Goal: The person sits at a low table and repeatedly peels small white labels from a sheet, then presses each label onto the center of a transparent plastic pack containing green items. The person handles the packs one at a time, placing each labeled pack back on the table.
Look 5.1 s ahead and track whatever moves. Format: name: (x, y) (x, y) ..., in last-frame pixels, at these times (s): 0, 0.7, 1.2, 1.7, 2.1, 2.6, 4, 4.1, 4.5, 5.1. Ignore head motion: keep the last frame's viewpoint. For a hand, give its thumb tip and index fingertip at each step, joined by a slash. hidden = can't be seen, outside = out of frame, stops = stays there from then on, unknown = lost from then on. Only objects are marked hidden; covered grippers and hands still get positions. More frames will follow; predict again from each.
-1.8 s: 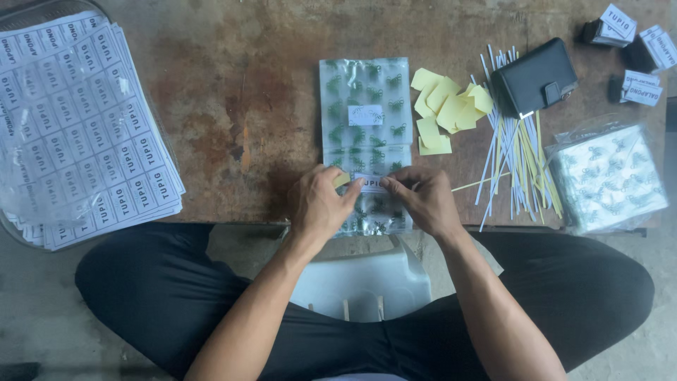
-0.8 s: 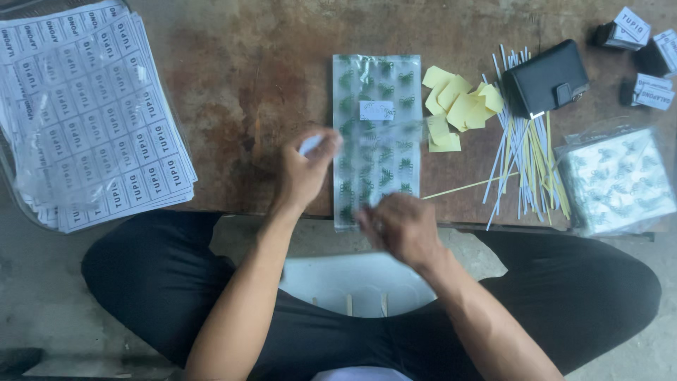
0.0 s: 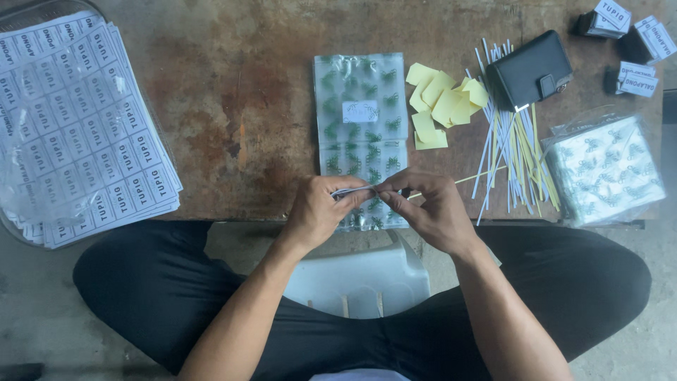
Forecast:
small stack of white TUPIG labels: (347, 192) hidden hidden (350, 192) (351, 189) (355, 194) (280, 151) (295, 170) (344, 193) (363, 192)
white TUPIG label: hidden hidden hidden (377, 172) (380, 186) (375, 193) hidden hidden (363, 114) (363, 114)
clear plastic bag with green print: (364, 182) (364, 182) (364, 182) (364, 182) (364, 182) (364, 182) (367, 158) (371, 138) (365, 104) (365, 104)
left hand: (367, 196)/(371, 190) (375, 195)/(372, 205) (370, 192)/(369, 200) (376, 197)/(369, 203) (372, 191)/(370, 193) (374, 194)/(369, 195) (297, 125)/(295, 125) (303, 145)/(305, 123) (370, 195)/(376, 195) (364, 206)/(365, 196)
right hand: (381, 198)/(379, 190) (378, 211)/(384, 201) (382, 203)/(385, 194) (401, 178)/(401, 178) (399, 189)/(399, 188) (381, 201)/(382, 191) (368, 178)/(375, 159) (385, 168)/(398, 132) (370, 192)/(372, 175) (391, 190)/(390, 182)

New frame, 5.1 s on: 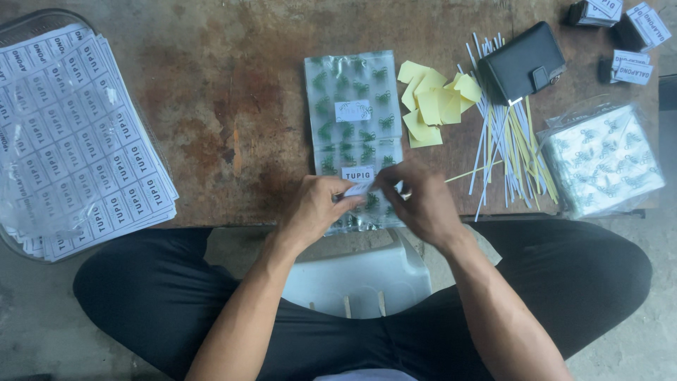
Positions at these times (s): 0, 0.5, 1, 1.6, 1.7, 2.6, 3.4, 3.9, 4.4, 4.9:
small stack of white TUPIG labels: (355, 190) (414, 153) hidden hidden hidden hidden hidden hidden hidden (378, 170)
white TUPIG label: (358, 175) (358, 175) (363, 190) (356, 199) (357, 200) (357, 166) (376, 177) (367, 195) (357, 179) (356, 178)
yellow label backing paper: hidden hidden hidden hidden hidden hidden (406, 163) (469, 102) stops
left hand: (358, 204)/(358, 195) (344, 183)/(343, 175) (365, 201)/(358, 171) (374, 196)/(374, 193) (373, 195)/(373, 191) (352, 178)/(354, 182) (360, 185)/(360, 192) (369, 195)/(361, 196) (350, 183)/(341, 187) (333, 194)/(329, 189)
right hand: (382, 187)/(381, 179) (434, 162)/(434, 157) (382, 192)/(378, 192) (375, 197)/(375, 191) (374, 194)/(374, 190) (411, 175)/(406, 173) (418, 157)/(420, 154) (370, 199)/(372, 192) (370, 176)/(378, 170) (368, 180)/(381, 166)

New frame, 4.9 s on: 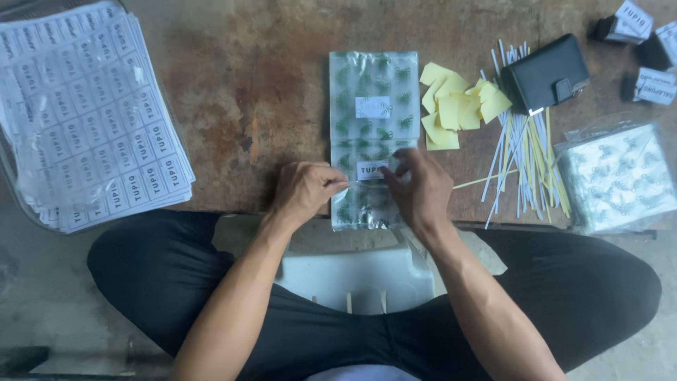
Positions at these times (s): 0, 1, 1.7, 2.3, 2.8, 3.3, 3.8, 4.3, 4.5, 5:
small stack of white TUPIG labels: (395, 164) (357, 176) (361, 186) (364, 195) (357, 185) hidden hidden hidden hidden (398, 193)
white TUPIG label: (372, 170) (373, 107) stops
white TUPIG label: hidden hidden hidden (376, 188) (382, 180) (382, 158) (386, 189) (377, 176) (375, 174) (373, 106)
yellow label backing paper: hidden hidden hidden hidden hidden (455, 130) (450, 102) stops
left hand: (347, 185)/(344, 180) (372, 178)/(374, 177) (383, 188)/(382, 185) (386, 191)/(383, 188) (384, 179)/(374, 177) (366, 166)/(362, 170) (378, 183)/(375, 186) (364, 177)/(357, 178) (364, 176)/(356, 179) (350, 179)/(345, 171)
right hand: (385, 173)/(399, 159) (386, 186)/(384, 179) (390, 190)/(390, 181) (390, 188)/(390, 180) (391, 185)/(393, 189) (470, 139)/(464, 141) (382, 197)/(390, 186) (390, 177)/(395, 177) (388, 172)/(396, 167) (379, 187)/(394, 193)

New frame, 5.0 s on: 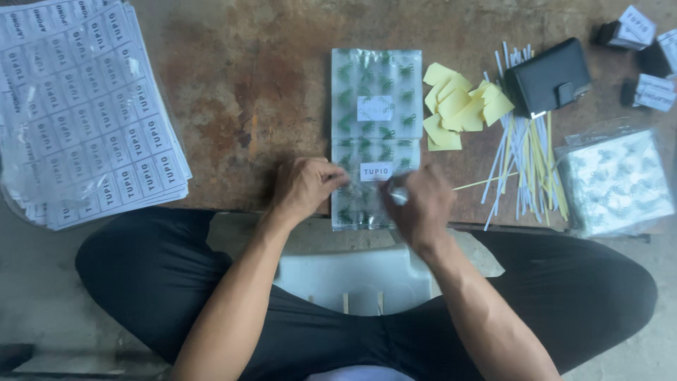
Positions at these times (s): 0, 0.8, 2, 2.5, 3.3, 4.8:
small stack of white TUPIG labels: (398, 194) (367, 190) (371, 183) (372, 186) hidden (355, 171)
white TUPIG label: hidden hidden hidden (383, 182) hidden (374, 166)
left hand: (349, 177)/(344, 170) (362, 164)/(390, 165) (385, 184)/(393, 193) (385, 189)/(388, 184) (383, 191)/(384, 194) (371, 165)/(368, 169)
right hand: (379, 187)/(394, 193) (358, 217)/(371, 161) (398, 185)/(397, 174) (398, 191)/(398, 181) (389, 196)/(390, 185) (453, 162)/(451, 154)

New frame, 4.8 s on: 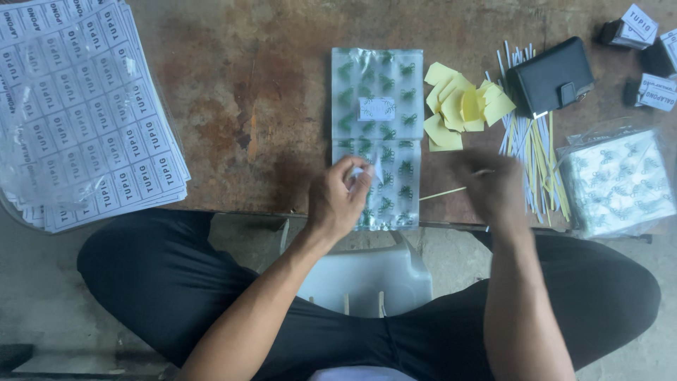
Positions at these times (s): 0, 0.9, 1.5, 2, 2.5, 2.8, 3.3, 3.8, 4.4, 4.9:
small stack of white TUPIG labels: (357, 174) (350, 171) (395, 210) (325, 158) (359, 190) (365, 196) (366, 197) (364, 189) (362, 183) (389, 180)
white TUPIG label: (376, 169) (377, 175) (378, 107) stops
clear plastic bag with green print: (377, 185) (377, 185) (377, 184) (379, 93) stops
left hand: (372, 168)/(369, 172) (365, 173)/(355, 170) (349, 172)/(345, 168) (334, 151)/(348, 145) (378, 197)/(377, 190) (381, 199)/(381, 192) (379, 200)/(380, 197) (385, 190)/(379, 185) (378, 182)/(373, 186) (368, 177)/(355, 180)
right hand: (455, 164)/(453, 157) (387, 175)/(396, 175) (365, 198)/(381, 198) (388, 171)/(395, 142) (388, 201)/(384, 194) (391, 198)/(388, 191) (383, 201)/(387, 190) (394, 185)/(395, 185) (413, 191)/(421, 180) (390, 179)/(394, 179)

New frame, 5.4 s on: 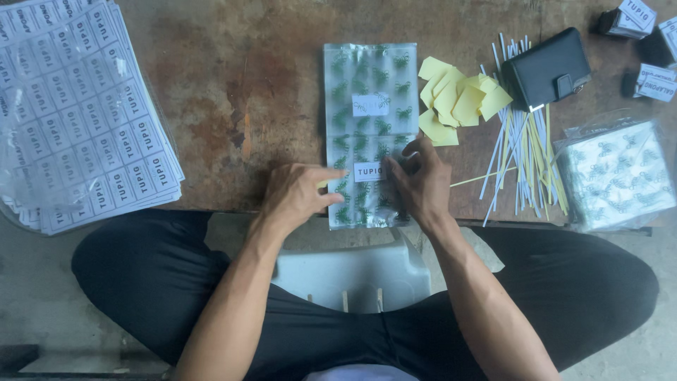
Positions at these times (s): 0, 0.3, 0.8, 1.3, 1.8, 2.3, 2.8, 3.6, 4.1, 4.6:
small stack of white TUPIG labels: (412, 173) (430, 171) (318, 154) (344, 177) (341, 174) (342, 177) (361, 192) (357, 184) stops
white TUPIG label: (369, 171) (374, 154) (369, 100) stops
white TUPIG label: hidden hidden hidden hidden (365, 168) (361, 166) (378, 185) (382, 163) (387, 167) (380, 171)
clear plastic bag with green print: (370, 183) (371, 171) (370, 86) stops
left hand: (347, 194)/(344, 175) (351, 169)/(347, 165) (325, 148)/(341, 140) (371, 175)/(376, 177) (370, 175)/(373, 171) (375, 176)/(377, 176) (388, 188)/(386, 185) (386, 185)/(384, 181) (383, 186)/(383, 190) (383, 187)/(379, 188)
right hand: (387, 160)/(407, 151) (357, 215)/(372, 219) (387, 165)/(401, 132) (379, 186)/(384, 169) (393, 178)/(385, 172) (385, 183)/(384, 177) (395, 182)/(393, 178) (395, 183)/(396, 185) (392, 187)/(394, 194) (390, 189)/(391, 190)

